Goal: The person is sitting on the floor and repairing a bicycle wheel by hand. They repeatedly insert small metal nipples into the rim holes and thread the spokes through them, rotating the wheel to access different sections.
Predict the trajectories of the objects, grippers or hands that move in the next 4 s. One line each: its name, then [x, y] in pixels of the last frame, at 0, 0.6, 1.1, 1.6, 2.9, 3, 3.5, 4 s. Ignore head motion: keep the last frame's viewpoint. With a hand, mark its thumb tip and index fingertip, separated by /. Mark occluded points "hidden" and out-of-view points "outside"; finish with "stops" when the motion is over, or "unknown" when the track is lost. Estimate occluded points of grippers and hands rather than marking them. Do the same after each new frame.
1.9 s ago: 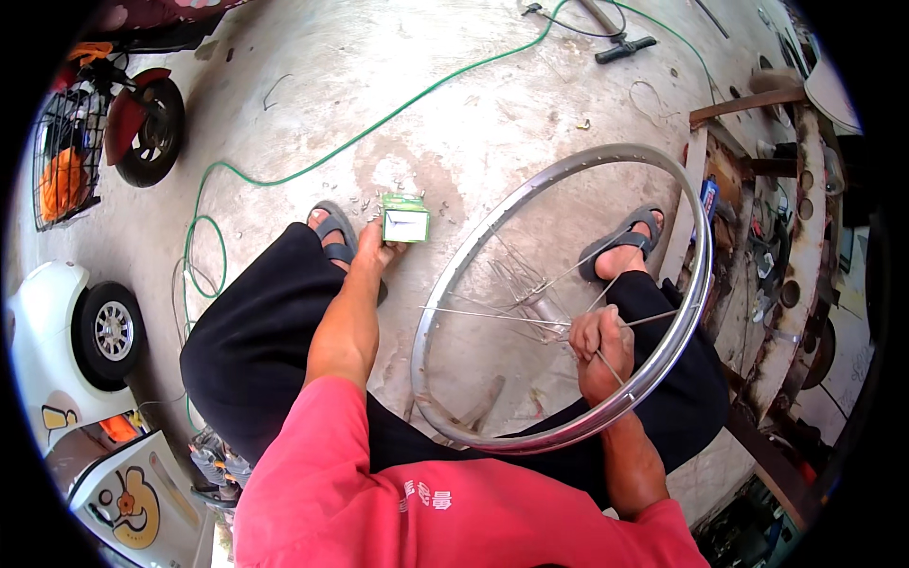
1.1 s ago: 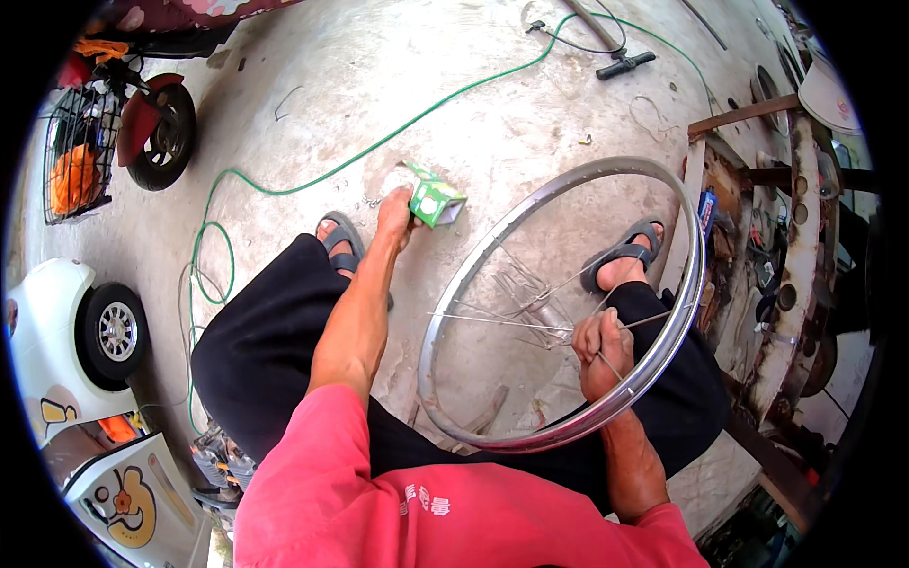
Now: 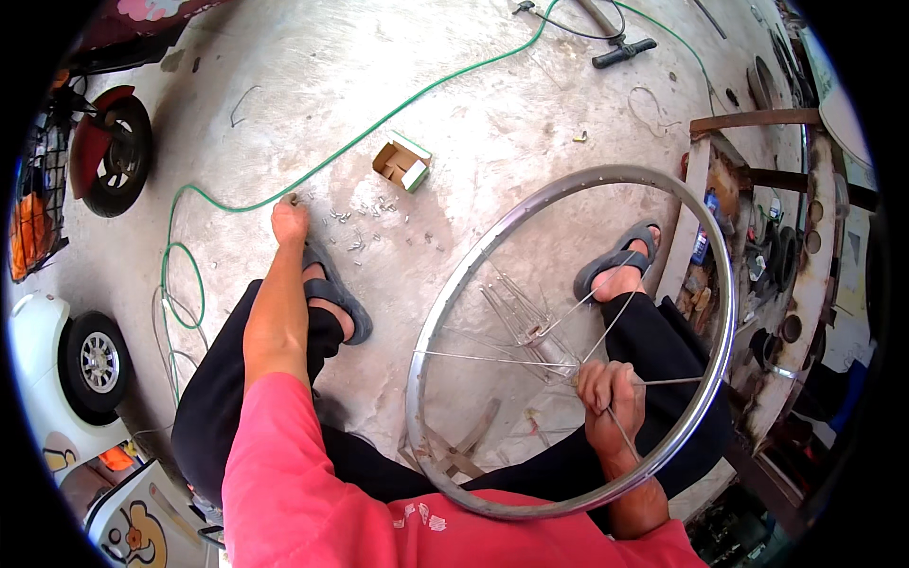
silver bicycle wheel with hub and spokes: [571, 341] [572, 337] [571, 340] [570, 349] [552, 362] stops
small metal spoke nipple: hidden hidden hidden [362, 154] [602, 452] [596, 446] [601, 449] [605, 460]
left hand: [299, 204]/[294, 195] [305, 192]/[305, 189] [317, 202]/[314, 198] [360, 142]/[363, 132] [611, 457]/[602, 429] [606, 447]/[603, 418] [605, 457]/[602, 423] [597, 465]/[609, 447]
right hand: [625, 364]/[605, 406] [630, 361]/[606, 404] [618, 364]/[597, 403] [598, 344]/[567, 358] [587, 354]/[542, 372] [587, 349]/[539, 365] [590, 355]/[548, 373] [590, 350]/[540, 365]

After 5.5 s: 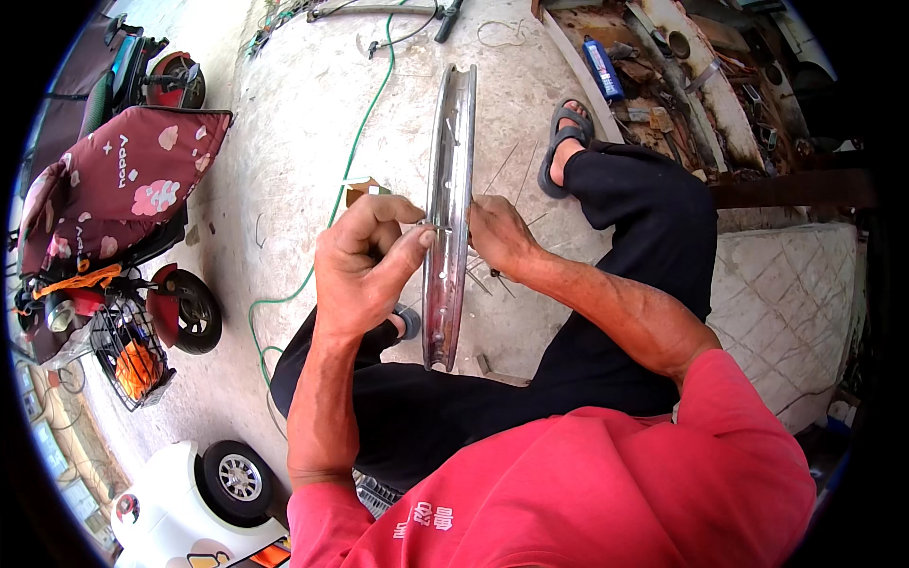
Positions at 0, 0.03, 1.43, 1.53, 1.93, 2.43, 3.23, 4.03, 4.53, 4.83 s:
silver bicycle wheel with hub and spokes: [449, 220] [449, 220] [459, 221] [457, 225] [443, 231] [436, 233] hidden [438, 231] stops
small metal spoke nipple: hidden hidden hidden hidden hidden [389, 175] [402, 176] [411, 176] [412, 182] [415, 183]
left hand: [420, 237]/[419, 203] [420, 239]/[420, 204] [329, 185]/[340, 172] [337, 181]/[356, 170] [346, 156]/[363, 139] [378, 175]/[385, 159] [394, 176]/[404, 163] [405, 180]/[398, 162] [405, 176]/[406, 163] [402, 178]/[405, 153]
right hand: [459, 193]/[461, 234] [458, 194]/[461, 234] [464, 205]/[474, 236] [459, 210]/[472, 241] [448, 231]/[464, 247] [437, 227]/[458, 260] unknown

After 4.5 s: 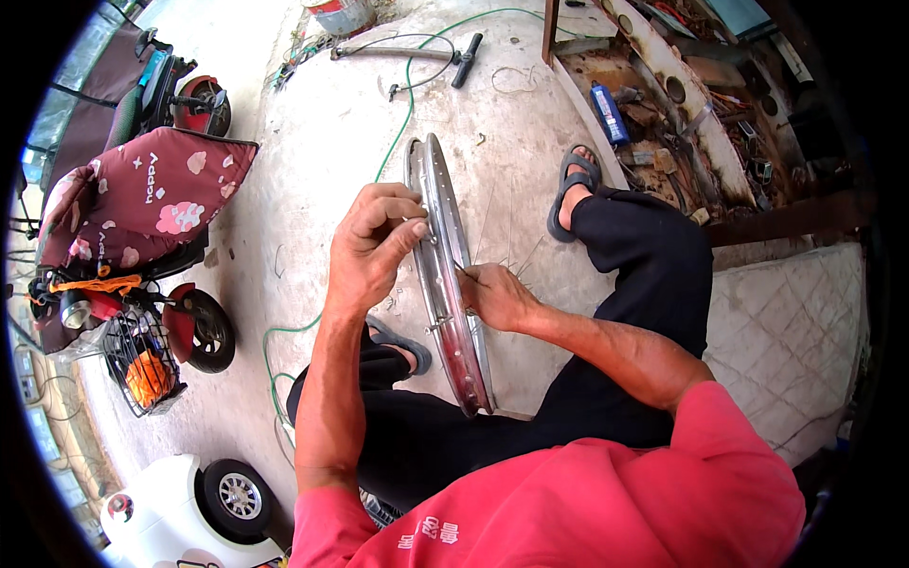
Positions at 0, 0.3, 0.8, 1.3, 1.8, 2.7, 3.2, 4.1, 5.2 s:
silver bicycle wheel with hub and spokes: [449, 275] [450, 275] [450, 275] [440, 273] [437, 278] [429, 276] [432, 275] [480, 285] [485, 276]
left hand: [422, 225]/[423, 213] [419, 227]/[422, 205] [416, 234]/[425, 214] [413, 233]/[432, 232] [410, 232]/[440, 244] [385, 229]/[419, 238] [384, 232]/[415, 230] [475, 287]/[489, 279] [527, 315]/[521, 304]
right hand: [451, 270]/[463, 299] [451, 271]/[464, 300] [451, 271]/[466, 302] [441, 267]/[454, 295] [456, 243]/[446, 247] [443, 232]/[448, 243] [435, 225]/[448, 240] [485, 263]/[494, 266] [502, 208]/[483, 214]

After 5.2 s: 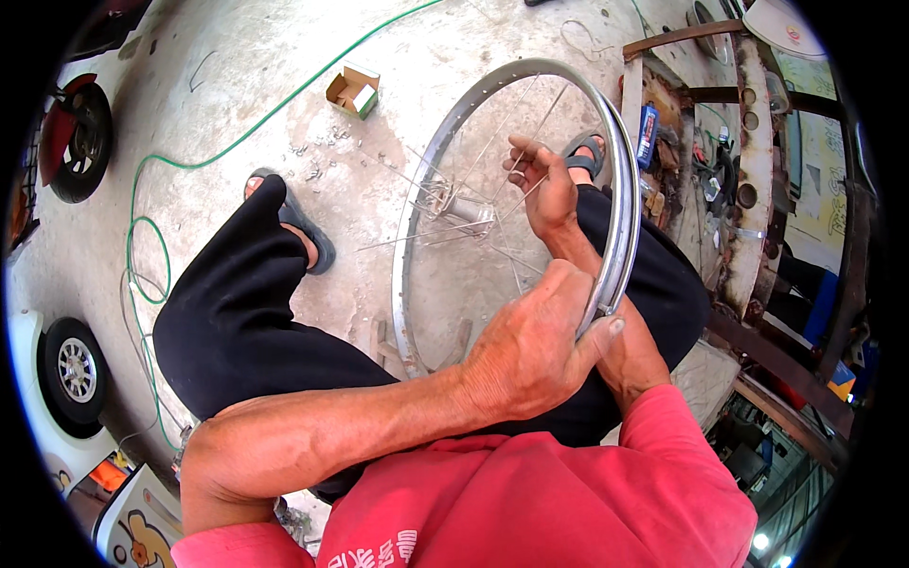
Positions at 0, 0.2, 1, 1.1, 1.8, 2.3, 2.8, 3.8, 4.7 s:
left hand: [607, 325]/[591, 301] [610, 318]/[590, 296] [613, 309]/[597, 293] [601, 296]/[583, 280] [582, 271]/[567, 248] [567, 260]/[558, 241] [553, 275]/[551, 248] [550, 258]/[542, 260] [535, 264]/[536, 260]
right hand: [543, 152]/[512, 141] [568, 143]/[542, 127] [600, 131]/[582, 127] [587, 127]/[565, 115] [530, 108]/[528, 106] [543, 114]/[507, 102] [522, 127]/[506, 150] [522, 146]/[492, 167] [500, 146]/[481, 167]

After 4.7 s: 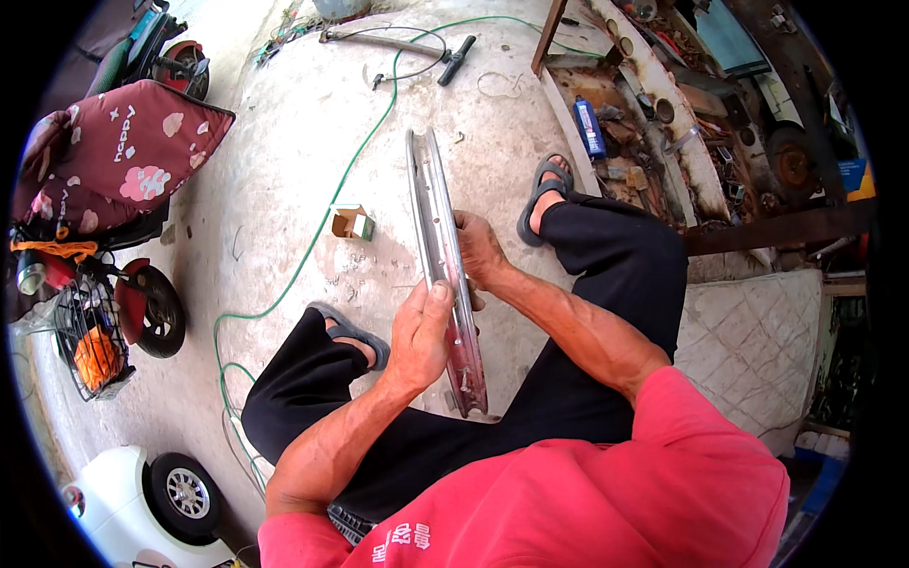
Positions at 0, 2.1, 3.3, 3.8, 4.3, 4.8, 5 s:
silver bicycle wheel with hub and spokes: [446, 273] [443, 268] [454, 269] [464, 276] [483, 270] [480, 249] [483, 247]
left hand: [438, 283]/[466, 283] [422, 281]/[460, 290] [443, 300]/[473, 304] [378, 255]/[405, 256] [348, 293]/[347, 294] [392, 266]/[387, 261] [393, 267]/[392, 266]
right hand: [431, 220]/[436, 240] [437, 222]/[449, 240] [448, 205]/[440, 238] [460, 213]/[448, 227] [494, 219]/[495, 230] [503, 208]/[496, 233] [495, 222]/[501, 245]

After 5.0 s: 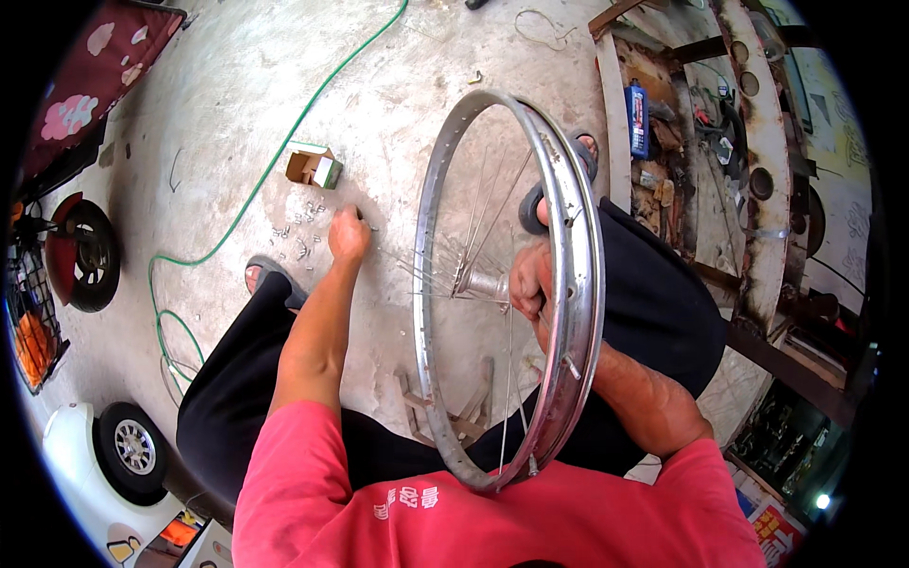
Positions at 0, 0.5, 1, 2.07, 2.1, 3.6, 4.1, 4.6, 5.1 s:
silver bicycle wheel with hub and spokes: [508, 288] [497, 311] [460, 339] [446, 325] [447, 325] [441, 317] [445, 307] stops
small metal spoke nipple: hidden hidden hidden [473, 366] [473, 366] [468, 366] [493, 354] [491, 346] [493, 357]
left hand: [358, 220]/[357, 217] [337, 201]/[329, 196] [324, 256]/[316, 245] [460, 372]/[460, 344] [462, 373]/[461, 344] [450, 383]/[459, 356] [479, 373]/[474, 348] [484, 365]/[477, 331] [480, 371]/[478, 345]
right hand: [537, 264]/[531, 286] [523, 251]/[489, 278] [487, 272]/[471, 291] [485, 241]/[462, 278] [486, 241]/[462, 278] [467, 257]/[453, 276] [470, 237]/[458, 269] [469, 235]/[457, 263] [470, 234]/[455, 262]

